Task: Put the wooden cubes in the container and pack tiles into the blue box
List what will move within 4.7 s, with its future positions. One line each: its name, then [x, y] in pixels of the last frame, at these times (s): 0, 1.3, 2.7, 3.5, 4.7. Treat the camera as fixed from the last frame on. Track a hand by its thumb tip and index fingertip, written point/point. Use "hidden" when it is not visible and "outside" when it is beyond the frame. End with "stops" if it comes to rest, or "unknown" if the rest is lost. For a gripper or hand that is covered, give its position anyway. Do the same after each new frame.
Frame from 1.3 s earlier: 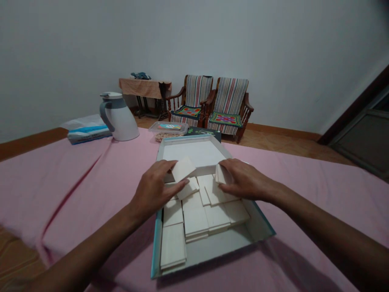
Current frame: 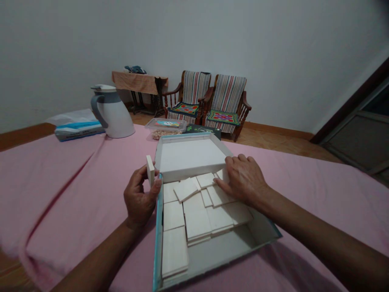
square pale wooden tile: [150, 170] [152, 169] [151, 169] [150, 170] [165, 166]
square pale wooden tile: [219, 195] [217, 202] [212, 202] hidden hidden
left hand: [160, 178]/[154, 167] [160, 179]/[155, 167] [158, 178]/[154, 167] [159, 178]/[154, 166] [172, 178]/[164, 157]
right hand: [217, 177]/[228, 168] [223, 214]/[217, 199] [215, 210]/[212, 202] [193, 191]/[193, 181] [197, 184]/[197, 180]

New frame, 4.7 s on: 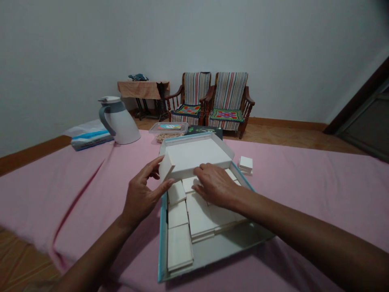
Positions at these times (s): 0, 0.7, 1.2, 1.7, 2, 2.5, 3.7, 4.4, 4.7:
square pale wooden tile: [166, 168] [195, 202] [192, 177] [180, 157] [173, 161] [196, 189] [195, 200] stops
left hand: [172, 178]/[165, 159] [184, 200]/[204, 197] [193, 189]/[192, 171] [185, 167]/[179, 154] [178, 170]/[174, 159] [196, 202]/[197, 178] [172, 173]/[175, 171] [178, 178]/[179, 178] [176, 178]/[178, 178]
right hand: [198, 183]/[198, 179] [252, 181]/[245, 178] [254, 182]/[246, 178] unknown

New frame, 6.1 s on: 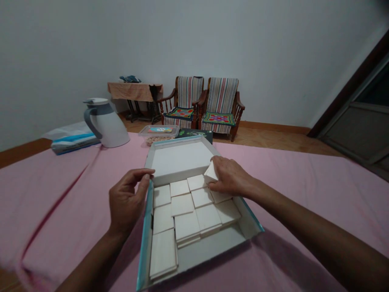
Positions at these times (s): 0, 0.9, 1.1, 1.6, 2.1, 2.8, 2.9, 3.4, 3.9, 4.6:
square pale wooden tile: hidden [205, 183] [193, 231] [191, 226] stops
square pale wooden tile: hidden hidden hidden hidden [216, 182] [217, 222] [215, 220] stops
square pale wooden tile: hidden hidden hidden hidden hidden hidden hidden [212, 177] [235, 217] [228, 216]
left hand: [152, 176]/[154, 173] [147, 184]/[150, 182] stops
right hand: [213, 182]/[213, 169] [206, 195]/[192, 177] [202, 232]/[174, 224] [206, 193]/[190, 186] [219, 192]/[205, 178] [220, 223]/[212, 218] [217, 220]/[212, 224] [208, 184]/[212, 173] [241, 216]/[218, 215] [229, 221]/[223, 205]

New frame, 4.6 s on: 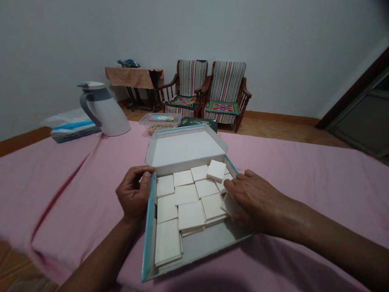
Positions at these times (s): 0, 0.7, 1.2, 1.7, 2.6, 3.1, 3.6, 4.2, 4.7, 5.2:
blue cardboard box: [198, 200] [198, 200] [198, 200] [198, 200] [211, 205] [222, 205] stops
square pale wooden tile: [231, 205] [232, 204] [256, 214] stops
square pale wooden tile: [216, 169] [216, 169] [216, 169] [215, 170] [231, 195] [255, 180] [256, 170] [230, 171] [208, 175] [201, 181]
left hand: [149, 173]/[152, 171] [149, 173]/[152, 171] [149, 173]/[152, 171] [150, 176]/[157, 174] [163, 190]/[169, 190] [176, 178]/[181, 180] [176, 176]/[181, 178] [173, 176]/[178, 172] stops
right hand: [235, 212]/[229, 197] [239, 208]/[226, 198] [231, 181]/[224, 176] [215, 178]/[216, 166] [236, 207]/[230, 189] [255, 191]/[251, 171] [255, 177]/[254, 163] [235, 182]/[230, 165] [213, 184]/[210, 173] [209, 190]/[205, 181]

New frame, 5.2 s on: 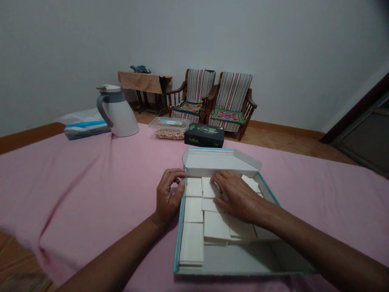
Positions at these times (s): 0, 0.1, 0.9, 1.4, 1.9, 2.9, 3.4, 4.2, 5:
square pale wooden tile: [250, 182] [250, 182] [245, 185] [247, 185] [227, 186] stops
right hand: [218, 197]/[213, 188] [218, 197]/[213, 188] [244, 191]/[248, 187] [245, 192]/[244, 183] [230, 198]/[222, 182] [253, 175]/[248, 167] [252, 194]/[248, 188] [254, 184]/[245, 171] [250, 197]/[243, 182]

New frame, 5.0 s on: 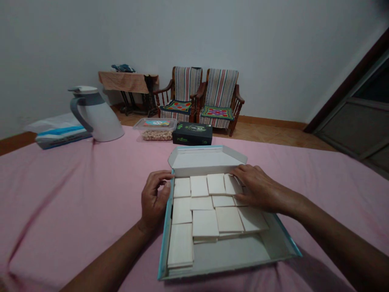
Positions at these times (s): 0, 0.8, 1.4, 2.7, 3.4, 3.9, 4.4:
square pale wooden tile: hidden hidden hidden [181, 218] [181, 217] [180, 219] [184, 200]
right hand: [238, 192]/[230, 178] [185, 200]/[185, 187] [203, 198]/[202, 188] [187, 238]/[183, 216] [186, 236]/[184, 212] [175, 241]/[181, 212] [184, 217]/[184, 197]

